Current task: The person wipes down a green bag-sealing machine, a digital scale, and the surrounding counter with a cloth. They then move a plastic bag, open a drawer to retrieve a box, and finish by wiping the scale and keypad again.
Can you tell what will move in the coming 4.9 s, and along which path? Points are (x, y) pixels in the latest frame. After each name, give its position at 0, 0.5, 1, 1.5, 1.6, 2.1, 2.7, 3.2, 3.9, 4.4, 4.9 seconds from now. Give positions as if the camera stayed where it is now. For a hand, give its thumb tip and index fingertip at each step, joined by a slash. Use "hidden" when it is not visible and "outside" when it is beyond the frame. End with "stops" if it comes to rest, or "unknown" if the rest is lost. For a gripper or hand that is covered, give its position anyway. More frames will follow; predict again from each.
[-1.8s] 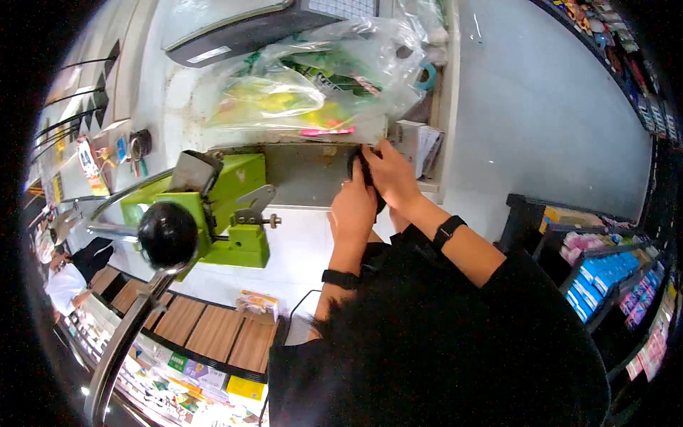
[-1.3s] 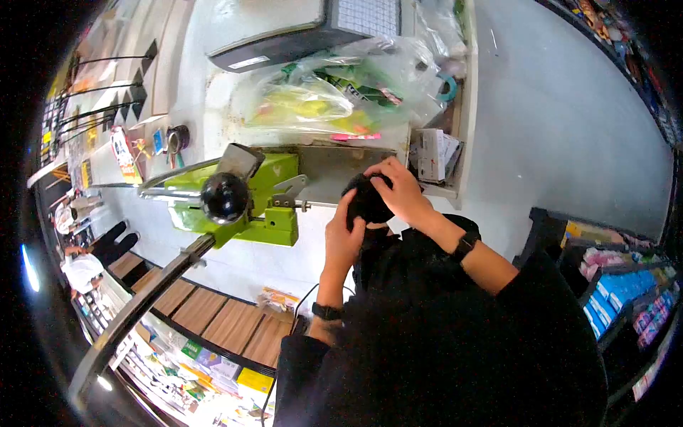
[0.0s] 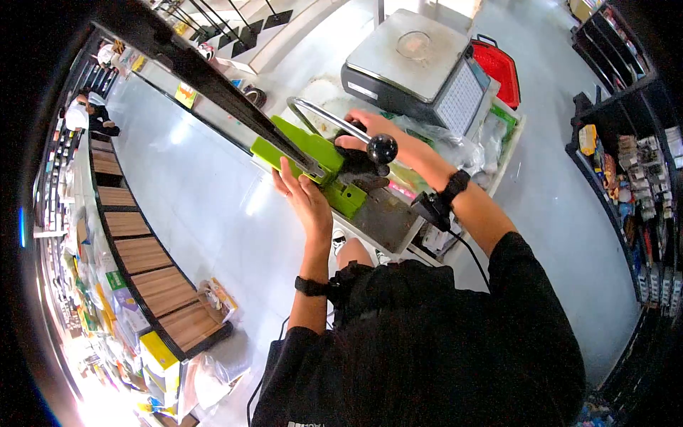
black cloth: (357, 160) (360, 157) (349, 147) (376, 170) (388, 174) (495, 273) (529, 222) (514, 211) (482, 163) (484, 197) (498, 182)
clear plastic bag with green and yellow contents: (438, 144) (438, 144) (438, 144) (438, 144) (438, 144) (438, 144) (438, 144) (438, 144) (429, 119) (442, 150) (498, 234)
left hand: (300, 172)/(281, 156) (298, 175)/(280, 157) (300, 177)/(282, 156) (299, 177)/(281, 156) (301, 176)/(284, 156) (296, 217)/(288, 205) (514, 228)/(517, 209) (464, 213)/(457, 204) (417, 160)/(402, 155) (418, 161)/(411, 159) (473, 207)/(464, 206)
right hand: (335, 138)/(347, 124) (363, 119)/(365, 118) (330, 127)/(335, 117) (377, 124)/(383, 120) (398, 132)/(404, 129) (528, 241)/(522, 243) (544, 224)/(539, 212) (526, 186)/(517, 185) (462, 128)/(456, 141) (470, 163)/(466, 172) (497, 154)/(486, 158)

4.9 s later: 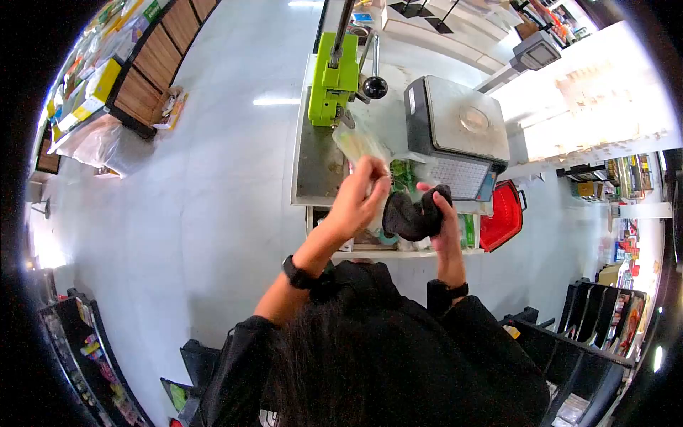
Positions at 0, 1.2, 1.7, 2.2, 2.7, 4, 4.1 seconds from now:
black cloth: (414, 216) (176, 134) (225, 24) outside (368, 3) (253, 113) (248, 113)
clear plastic bag with green and yellow contents: (379, 162) (182, 98) (232, 6) outside (397, 21) (374, 38) (374, 38)
left hand: (381, 182)/(376, 174) (161, 112)/(171, 99) (227, 28)/(233, 10) outside (399, 26)/(401, 28) (354, 145)/(361, 150) (352, 148)/(359, 152)
right hand: (434, 196)/(424, 193) (169, 114)/(173, 116) (229, 10)/(239, 12) outside outside/(395, 3) (265, 138)/(266, 135) (262, 141)/(263, 138)

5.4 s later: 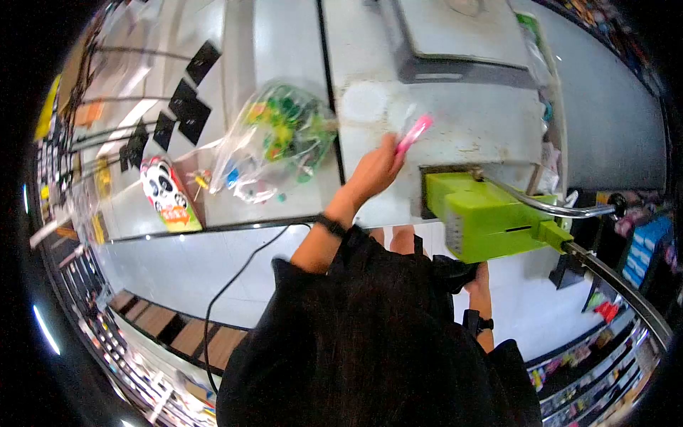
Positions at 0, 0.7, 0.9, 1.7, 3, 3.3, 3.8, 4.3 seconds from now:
black cloth: (454, 274) (439, 283) (460, 290) (563, 262) (609, 93) (581, 84) (547, 80) (542, 63)
pink utility knife: (414, 132) (313, 175) (305, 183) stops
wide white drawer: (550, 112) (550, 112) (550, 112) (550, 112) (551, 99) (545, 92) (544, 98) (537, 97)
left hand: (389, 165)/(380, 156) (302, 192)/(296, 186) (300, 198)/(291, 195) (562, 240)/(574, 239) (563, 170)/(559, 160) (564, 178)/(556, 168) (555, 185)/(554, 189) (546, 180)/(540, 178)
right hand: (481, 245)/(469, 241) (476, 272)/(465, 272) (498, 283)/(488, 283) (579, 247)/(576, 244) (604, 70)/(601, 72) (569, 71)/(564, 75) (528, 70)/(526, 67) (526, 54)/(526, 56)

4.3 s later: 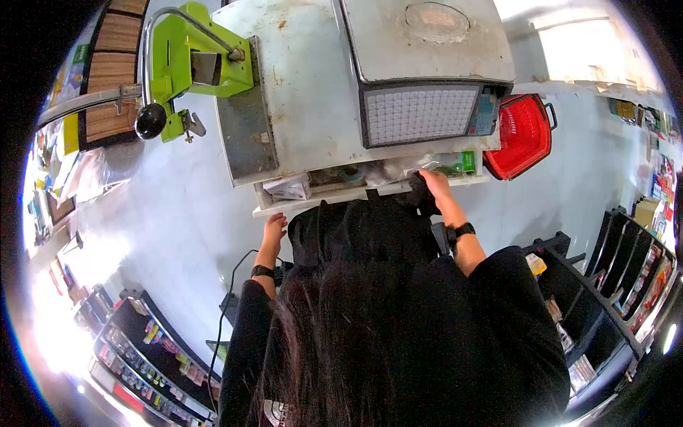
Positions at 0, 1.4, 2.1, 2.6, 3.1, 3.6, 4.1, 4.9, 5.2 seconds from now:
black cloth: (420, 194) (432, 216) (427, 200) (431, 201) (403, 185) (400, 187) (405, 186) (439, 216) (431, 202)
small white cardboard box: (288, 188) (333, 185) (338, 178) (338, 178) (336, 180) (335, 178) (333, 179) hidden hidden
left hand: (281, 217)/(283, 211) (320, 191)/(320, 201) (287, 199)/(291, 182) (309, 192)/(320, 178) (322, 197)/(331, 177) (312, 195)/(328, 177) (302, 202)/(309, 188) (274, 203)/(276, 202) (275, 195)/(277, 193)
right hand: (423, 168)/(423, 174) (430, 189)/(434, 193) (443, 177)/(434, 179) (439, 173)/(445, 173) (366, 196)/(353, 169) (363, 193)/(353, 164) (369, 197)/(368, 187) (432, 194)/(434, 193) (434, 186)/(432, 186)

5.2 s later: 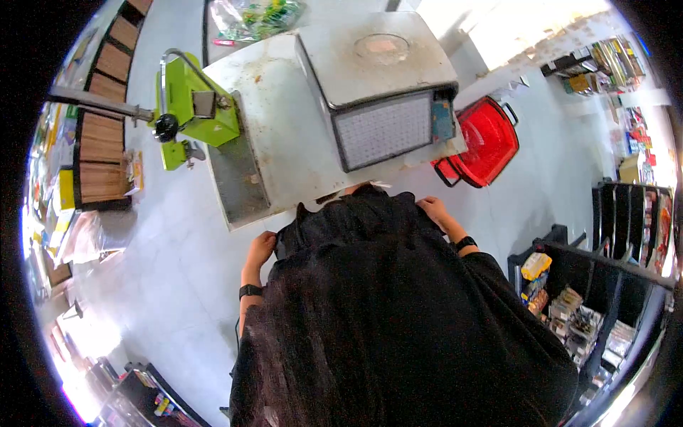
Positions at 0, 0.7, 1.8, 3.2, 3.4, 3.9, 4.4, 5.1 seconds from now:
black cloth: (423, 218) (293, 116) (233, 103) (246, 87) (239, 87) (274, 110) (258, 132) (245, 108)
left hand: (274, 234)/(276, 233) (224, 135)/(233, 128) (219, 116)/(225, 109) (227, 117)/(234, 111) (231, 115)/(237, 109) (244, 146)/(251, 139) (210, 152)/(193, 144) (215, 153)/(205, 146)
right hand: (421, 201)/(420, 203) (274, 91)/(276, 85) (204, 94)/(207, 91) (204, 97)/(206, 95) (203, 98)/(206, 93) (254, 79)/(262, 74) (245, 110)/(250, 109) (219, 109)/(224, 99)

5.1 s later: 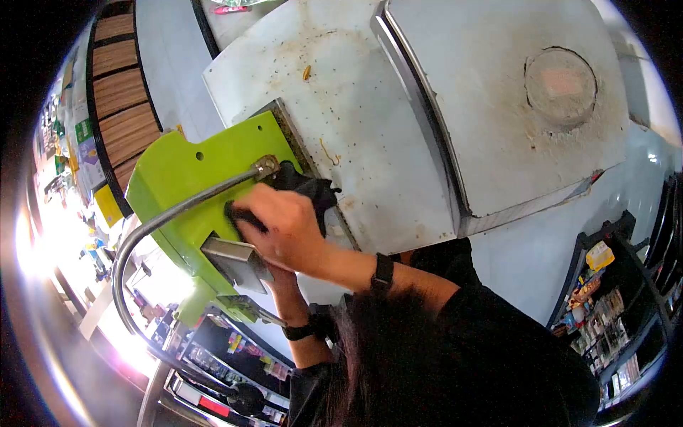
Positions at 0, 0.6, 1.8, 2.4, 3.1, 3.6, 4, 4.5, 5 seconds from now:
black cloth: (293, 195) (297, 155) (282, 119) (327, 187) (394, 242) (354, 315) (381, 312) (387, 343) (350, 182)
left hand: (268, 227)/(249, 212) (262, 217)/(244, 210) (262, 214)/(252, 209) (273, 230)/(263, 222) (363, 259)/(349, 233) (332, 294)/(334, 287) (362, 325)/(347, 322) (381, 327)/(390, 304) (362, 219)/(327, 203)
right hand: (251, 211)/(250, 196) (270, 147)/(275, 136) (267, 112)/(265, 103) (323, 157)/(328, 145) (414, 218)/(394, 220) (380, 313)/(381, 294) (388, 322)/(386, 315) (367, 364)/(349, 347) (296, 148)/(302, 127)

